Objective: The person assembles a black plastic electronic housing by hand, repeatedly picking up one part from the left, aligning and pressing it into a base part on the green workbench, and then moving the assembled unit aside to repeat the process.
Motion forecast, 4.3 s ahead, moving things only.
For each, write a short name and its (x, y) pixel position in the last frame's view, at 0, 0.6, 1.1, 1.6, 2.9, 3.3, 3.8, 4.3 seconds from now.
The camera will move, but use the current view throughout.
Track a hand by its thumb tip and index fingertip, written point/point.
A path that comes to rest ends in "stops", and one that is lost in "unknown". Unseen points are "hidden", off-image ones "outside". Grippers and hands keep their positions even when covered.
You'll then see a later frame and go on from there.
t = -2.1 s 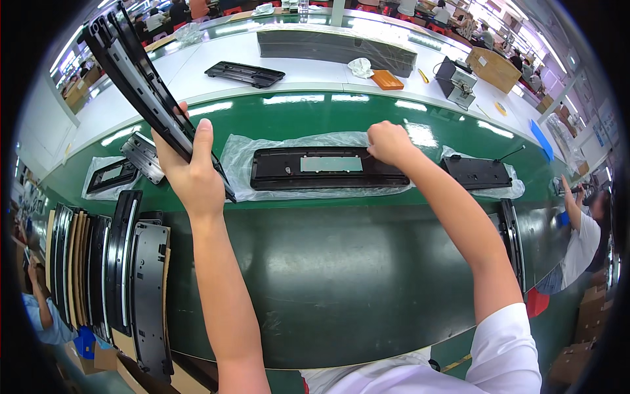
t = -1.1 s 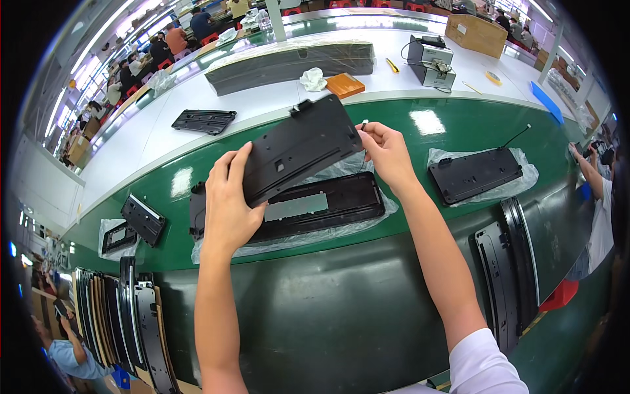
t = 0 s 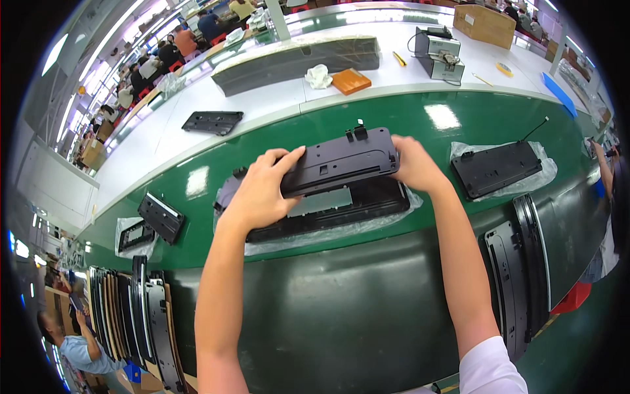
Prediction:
black plastic housing cover: (310, 171) (313, 165) (297, 177) (319, 185) (323, 192) (324, 188) (328, 197) (328, 203)
black housing base with window: (325, 207) (325, 207) (325, 207) (325, 207) (332, 200) (332, 196) (338, 211) (340, 217)
left hand: (296, 197)/(302, 150) (298, 188)/(302, 147) (306, 194)/(305, 153) (314, 209)/(311, 165) (274, 202)/(267, 186) (281, 197)/(275, 189) (285, 223)/(280, 202) (243, 259)/(238, 243)
right hand: (379, 161)/(376, 150) (376, 170)/(378, 166) (379, 168)/(379, 158) (399, 174)/(396, 163) (412, 155)/(412, 153) (416, 156)/(418, 154) (424, 155)/(419, 152) (349, 181)/(358, 165)

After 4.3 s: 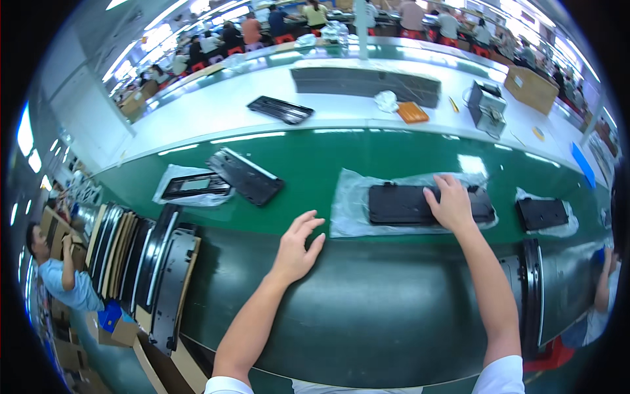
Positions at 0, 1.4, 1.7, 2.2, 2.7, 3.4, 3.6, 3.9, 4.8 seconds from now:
black plastic housing cover: (418, 204) (461, 204) stops
black plastic housing cover: (246, 176) (286, 155) (266, 145) (235, 134) (231, 120) (215, 148) (207, 147) (193, 156) (343, 159)
black housing base with window: (197, 185) (197, 185) (197, 185) (192, 191) (287, 188) (333, 206) (341, 211) stops
clear plastic bag: (192, 199) (192, 199) (192, 199) (184, 198) (235, 197) (327, 226) (336, 232) stops
left hand: (322, 236)/(322, 218) (280, 190)/(249, 146) (249, 187)/(212, 144) (236, 175)/(181, 149) (227, 169)/(189, 145) (231, 168)/(225, 154) (227, 167)/(222, 153) (218, 172)/(213, 157) (332, 173)/(342, 129)
right hand: (431, 192)/(439, 182) (333, 136)/(329, 144) (307, 101)/(288, 114) (270, 170)/(266, 168) (345, 178)/(336, 166) (386, 196)/(391, 191) (390, 192)/(394, 188) (384, 191)/(382, 183) (400, 154)/(394, 152)

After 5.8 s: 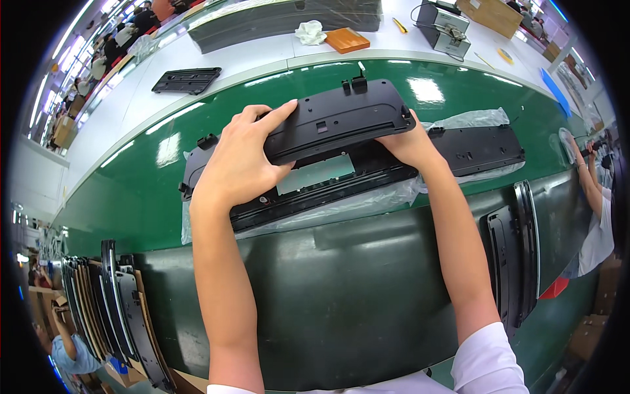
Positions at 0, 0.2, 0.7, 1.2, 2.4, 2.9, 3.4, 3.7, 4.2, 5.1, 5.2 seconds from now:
black plastic housing cover: (300, 133) (304, 138) (312, 164) (333, 173) (326, 154) (336, 150) (343, 166) (345, 170) (352, 166) (372, 165) (363, 161)
black housing base with window: (315, 182) (315, 182) (315, 182) (315, 182) (327, 172) (336, 167) (348, 188) hidden hidden hidden hidden
left hand: (283, 163)/(292, 104) (286, 169)/(297, 111) (305, 189)/(307, 136) (341, 203)/(329, 143) (258, 171)/(245, 163) (269, 162)/(255, 161) (283, 198)/(268, 176) (280, 194)/(263, 166) (277, 194)/(264, 169) (305, 206)/(295, 163) (283, 204)/(275, 167)
right hand: (368, 133)/(368, 118) (371, 132)/(370, 121) (402, 172)/(408, 146) (423, 166)/(429, 136) (415, 129)/(416, 129) (423, 129)/(433, 136) (426, 133)/(429, 119) (346, 161)/(355, 130) (349, 166)/(356, 132) (363, 165)/(368, 134) (352, 160)/(358, 129)

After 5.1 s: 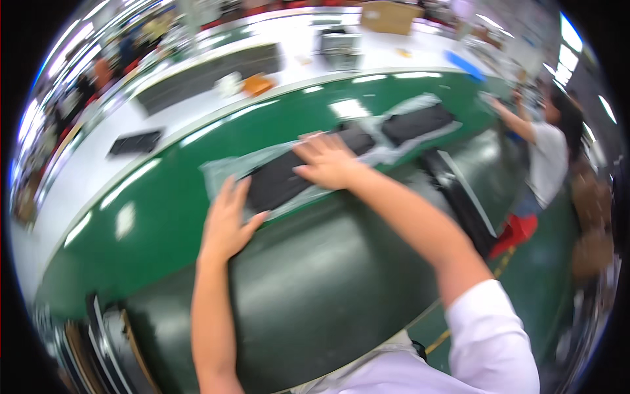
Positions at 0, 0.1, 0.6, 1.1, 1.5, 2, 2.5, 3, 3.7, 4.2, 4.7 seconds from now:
black plastic housing cover: (305, 167) (298, 166) (321, 152) stops
left hand: (260, 215)/(243, 181) (242, 217)/(228, 187) (278, 248)/(276, 244) (258, 233)/(279, 245) (262, 225)/(291, 244) (280, 230)/(296, 248) (380, 284)/(377, 286) (419, 307)/(426, 304) (405, 297)/(413, 292) (401, 295)/(409, 291) (392, 300)/(400, 296)
right hand: (299, 172)/(297, 147) (289, 171)/(288, 145) (246, 225)/(239, 231) (262, 231)/(248, 239) (294, 242)/(276, 243) outside outside outside outside outside outside

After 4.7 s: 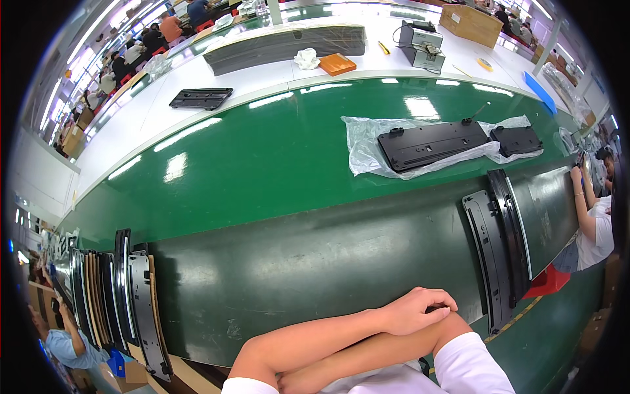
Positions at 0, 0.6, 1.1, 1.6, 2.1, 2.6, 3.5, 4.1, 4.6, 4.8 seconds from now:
left hand: (447, 311)/(454, 309) (433, 315)/(441, 313) (421, 318)/(431, 317) (411, 321)/(422, 319) (404, 279)/(407, 287) (374, 242)/(371, 246) (382, 254)/(378, 258) stops
right hand: outside/(291, 393) outside/(280, 392) (273, 392)/(272, 387) (270, 393)/(268, 388) outside/(228, 385) outside/(163, 379) (174, 385)/(173, 363) (160, 387)/(161, 355) (146, 389)/(162, 357) (153, 385)/(167, 357)

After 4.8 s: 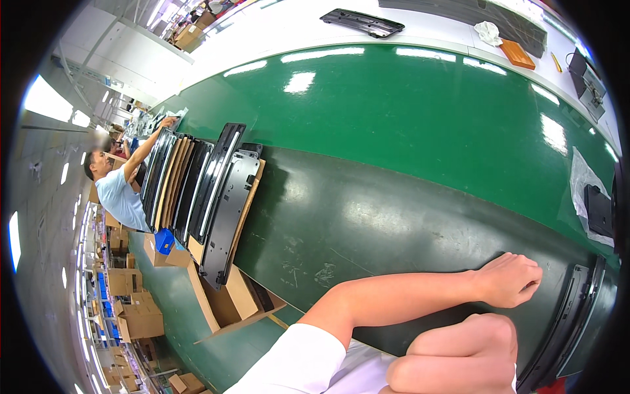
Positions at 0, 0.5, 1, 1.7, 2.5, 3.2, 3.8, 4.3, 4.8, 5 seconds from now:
left hand: (528, 288)/(524, 288) (528, 290)/(524, 289) (529, 291)/(527, 290) (527, 290)/(526, 289) (527, 288)/(524, 287) (527, 291)/(523, 289) (518, 282)/(516, 281) (518, 278)/(516, 277) (522, 280)/(519, 281) (524, 277)/(521, 278)

